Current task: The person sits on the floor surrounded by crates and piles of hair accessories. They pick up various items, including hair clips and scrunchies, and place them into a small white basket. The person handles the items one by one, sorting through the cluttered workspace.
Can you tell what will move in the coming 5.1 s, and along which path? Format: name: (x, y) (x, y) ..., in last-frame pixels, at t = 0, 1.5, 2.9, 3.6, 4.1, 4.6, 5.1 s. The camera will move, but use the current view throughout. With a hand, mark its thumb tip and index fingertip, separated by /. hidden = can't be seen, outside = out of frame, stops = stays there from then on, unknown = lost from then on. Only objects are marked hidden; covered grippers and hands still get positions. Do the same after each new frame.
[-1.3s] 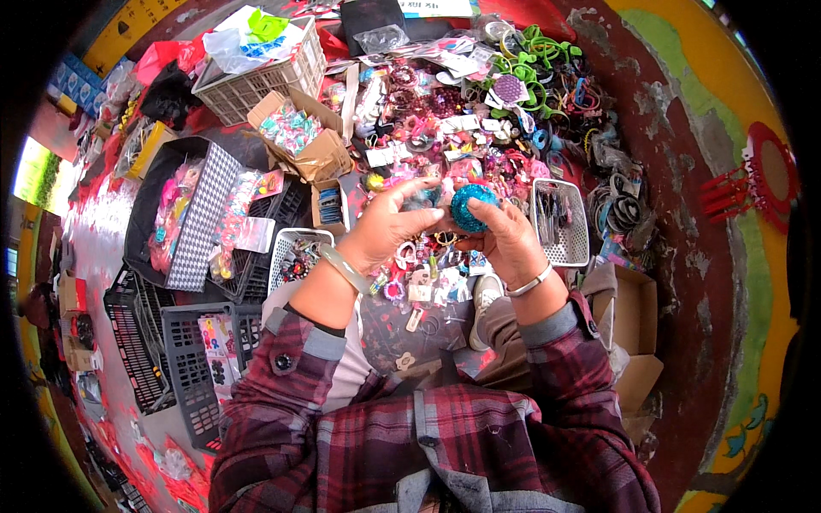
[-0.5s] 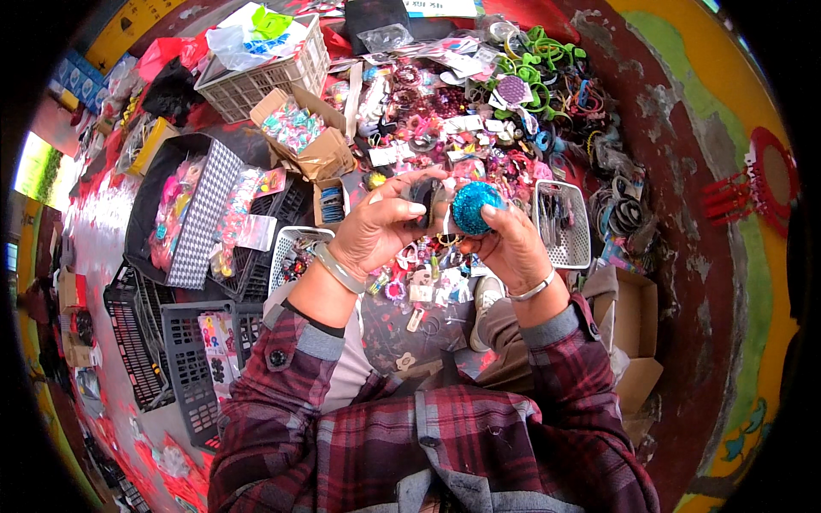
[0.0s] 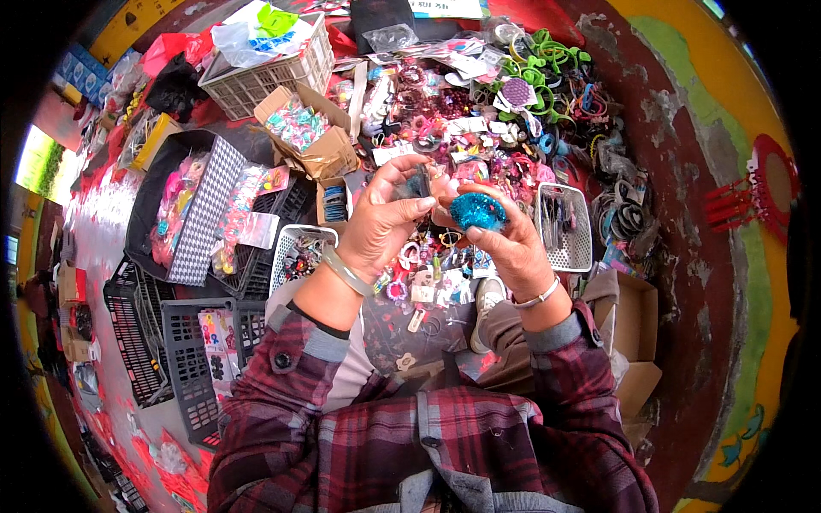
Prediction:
blue sequined mini hat hair clip: (477, 213) (468, 241) (489, 207) (465, 208) (471, 210) (479, 209) (477, 214)
blue sequined mini hat hair clip: (414, 190) (417, 208) (408, 211) (416, 218) (419, 222) (421, 228) (421, 231)
left hand: (427, 203)/(423, 157) (435, 223)/(429, 182) (404, 179)/(419, 182) (438, 215)/(444, 217) (446, 223)/(449, 225) (450, 232)/(454, 224) (447, 233)/(449, 229)
right hand: (472, 231)/(466, 189) (461, 260)/(460, 209) (501, 210)/(484, 185) (474, 203)/(479, 171) (483, 206)/(468, 185) (476, 224)/(471, 188) (480, 226)/(471, 190)

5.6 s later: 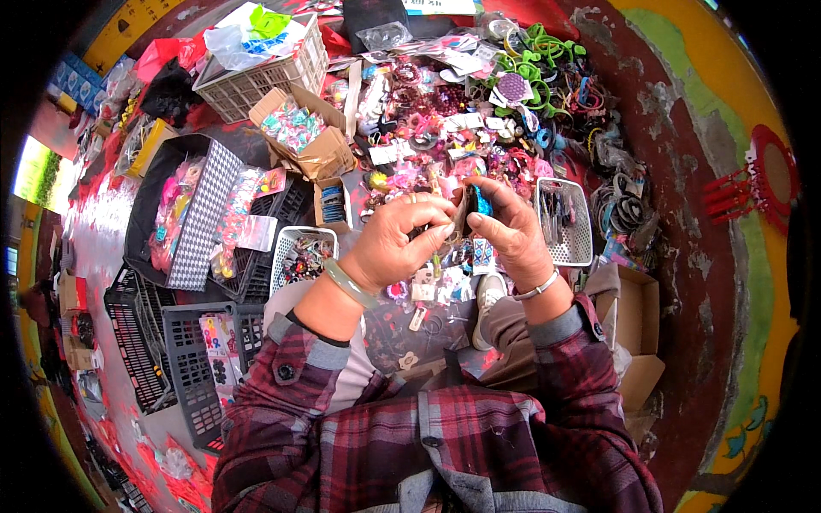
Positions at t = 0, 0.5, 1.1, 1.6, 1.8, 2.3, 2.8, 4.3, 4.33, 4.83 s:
blue sequined mini hat hair clip: (477, 206) (484, 206) (485, 201) (506, 188) (511, 194) (544, 226) (542, 241) (476, 252) stops
blue sequined mini hat hair clip: (418, 231) (419, 228) (419, 223) (441, 222) (447, 221) (445, 217) (452, 229) (450, 202) (449, 202) (441, 211)
left hand: (445, 232)/(449, 226) (448, 228)/(448, 226) (410, 179)/(439, 195) (438, 232)/(448, 195) (449, 236)/(452, 202) (422, 234)/(440, 214) (427, 247)/(447, 234) (449, 225)/(444, 188) (448, 225)/(445, 188) (438, 228)/(445, 199)
right hand: (473, 217)/(469, 183) (469, 220)/(474, 178) (477, 204)/(485, 182) (490, 195)/(522, 165) (492, 201)/(528, 167) (512, 228)/(558, 198) (512, 234)/(554, 221) (468, 274)/(468, 208) (467, 275)/(466, 208) (469, 279)/(460, 216)

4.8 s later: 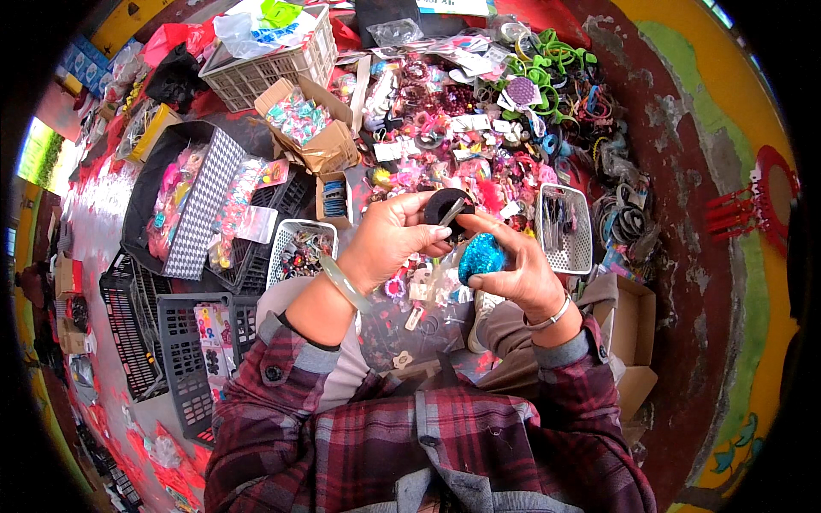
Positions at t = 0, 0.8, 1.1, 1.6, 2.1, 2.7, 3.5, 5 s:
blue sequined mini hat hair clip: (481, 258) (501, 225) (492, 228) (478, 231) (478, 234) (480, 227) (479, 215) (442, 222)
blue sequined mini hat hair clip: (448, 213) (447, 215) (443, 216) (439, 216) (437, 219) (443, 205) (440, 197) (418, 209)
left hand: (444, 230)/(452, 201) (443, 232)/(447, 212) (437, 231)/(444, 215) (435, 228)/(442, 216) (429, 213)/(438, 217) (422, 183)/(447, 190) (412, 178)/(438, 186) (273, 247)/(275, 248)
right hand: (473, 284)/(466, 220) (506, 229)/(502, 218) (495, 236)/(490, 228) (486, 246)/(475, 238) (485, 243)/(477, 224) (491, 223)/(475, 207) (498, 209)/(477, 196) (449, 210)/(444, 202)

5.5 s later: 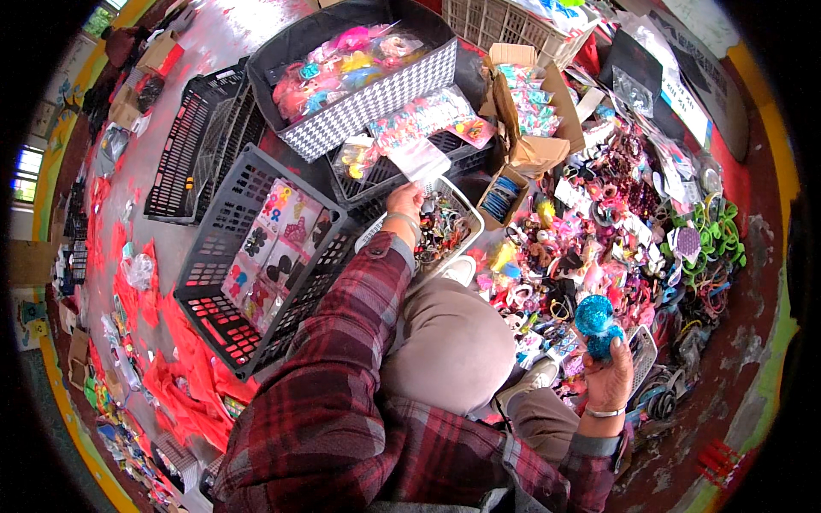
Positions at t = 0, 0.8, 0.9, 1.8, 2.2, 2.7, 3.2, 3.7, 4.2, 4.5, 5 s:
blue sequined mini hat hair clip: (605, 341) (599, 345) (599, 344) (591, 346) stops
blue sequined mini hat hair clip: (594, 315) (586, 320) (585, 318) (576, 322) (575, 322) stops
left hand: (416, 180)/(415, 181) (403, 188)/(404, 189) (403, 188)/(404, 189) (399, 196)/(400, 195) (402, 197)/(403, 191) (404, 198)/(405, 190) (406, 198)/(406, 189) (403, 197)/(402, 189) (404, 194)/(403, 188) (406, 192)/(405, 190) (405, 186)/(402, 183)

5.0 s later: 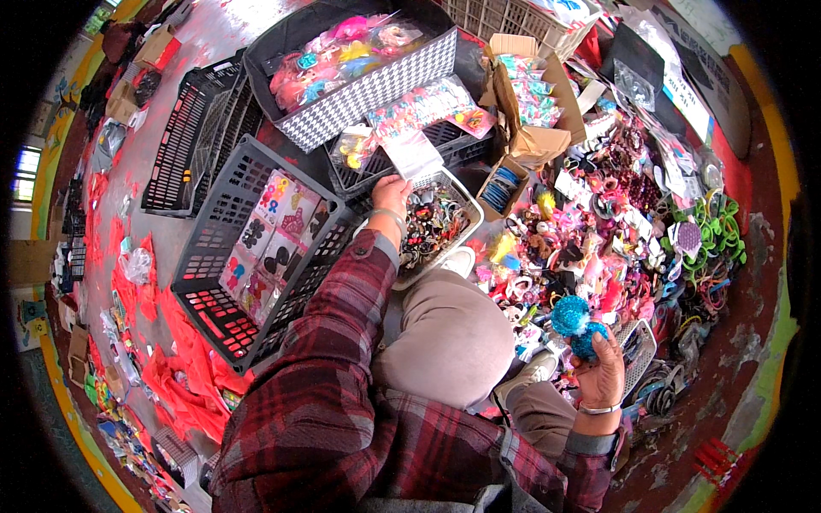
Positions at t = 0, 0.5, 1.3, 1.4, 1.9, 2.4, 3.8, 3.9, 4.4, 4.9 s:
blue sequined mini hat hair clip: (588, 340) (587, 339) (587, 341) (587, 342) (589, 345) (589, 344) (636, 416) (638, 426) hidden hidden
blue sequined mini hat hair clip: (570, 315) (569, 316) (567, 316) (567, 316) (570, 321) (569, 320) (608, 433) (611, 440) hidden hidden
small clear plastic bag: (413, 155) (413, 154) (418, 158) (418, 157) (418, 154) (420, 151) (641, 386) (637, 388) (638, 366) (637, 368)
left hand: (403, 177)/(400, 174) (407, 172)/(405, 169) (420, 182)/(431, 189) (428, 188)/(433, 190) (431, 179)/(433, 177) (411, 161)/(427, 178) (641, 364)/(646, 368) (647, 363)/(650, 361) (655, 353)/(658, 343) (652, 359)/(649, 354)
right hand: (598, 335)/(596, 322) (597, 335)/(594, 322) (598, 336)/(594, 323) (598, 336)/(594, 324) (601, 340)/(596, 327) (599, 340)/(595, 325) (660, 398)/(650, 388) (661, 406)/(647, 408) (645, 387)/(643, 379) (644, 384)/(645, 377)

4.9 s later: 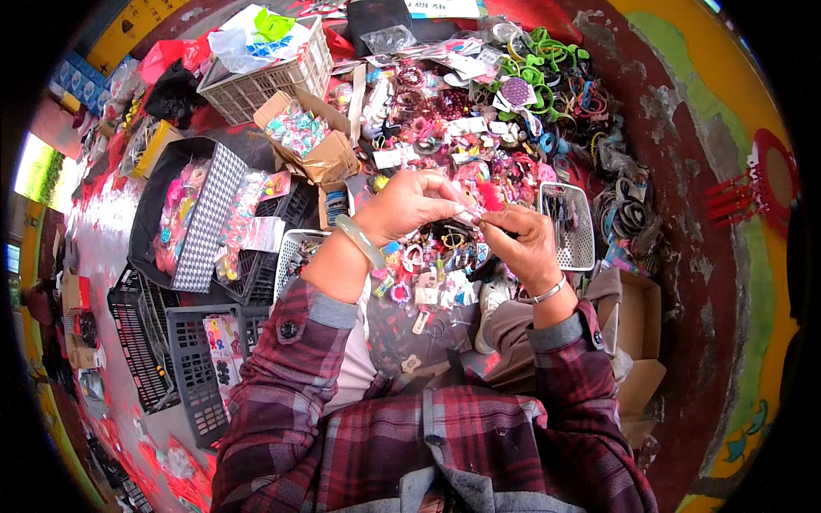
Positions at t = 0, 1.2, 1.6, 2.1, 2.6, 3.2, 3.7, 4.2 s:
small clear plastic bag: (462, 226) (466, 227) (469, 229) (464, 230) (455, 227) (452, 250) (455, 218) (447, 203)
left hand: (461, 208)/(461, 207) (459, 218)/(468, 213) (460, 229)/(470, 223) (448, 243)/(452, 241) (443, 209)/(440, 220) (443, 253)/(444, 247) (437, 212)/(428, 211) (448, 197)/(436, 185)
right hand: (489, 229)/(486, 224) (492, 218)/(485, 212) (494, 217)/(489, 213) (492, 220)/(488, 213) (484, 237)/(479, 230) (456, 265)/(455, 264) (476, 227)/(477, 218) (510, 194)/(495, 191)

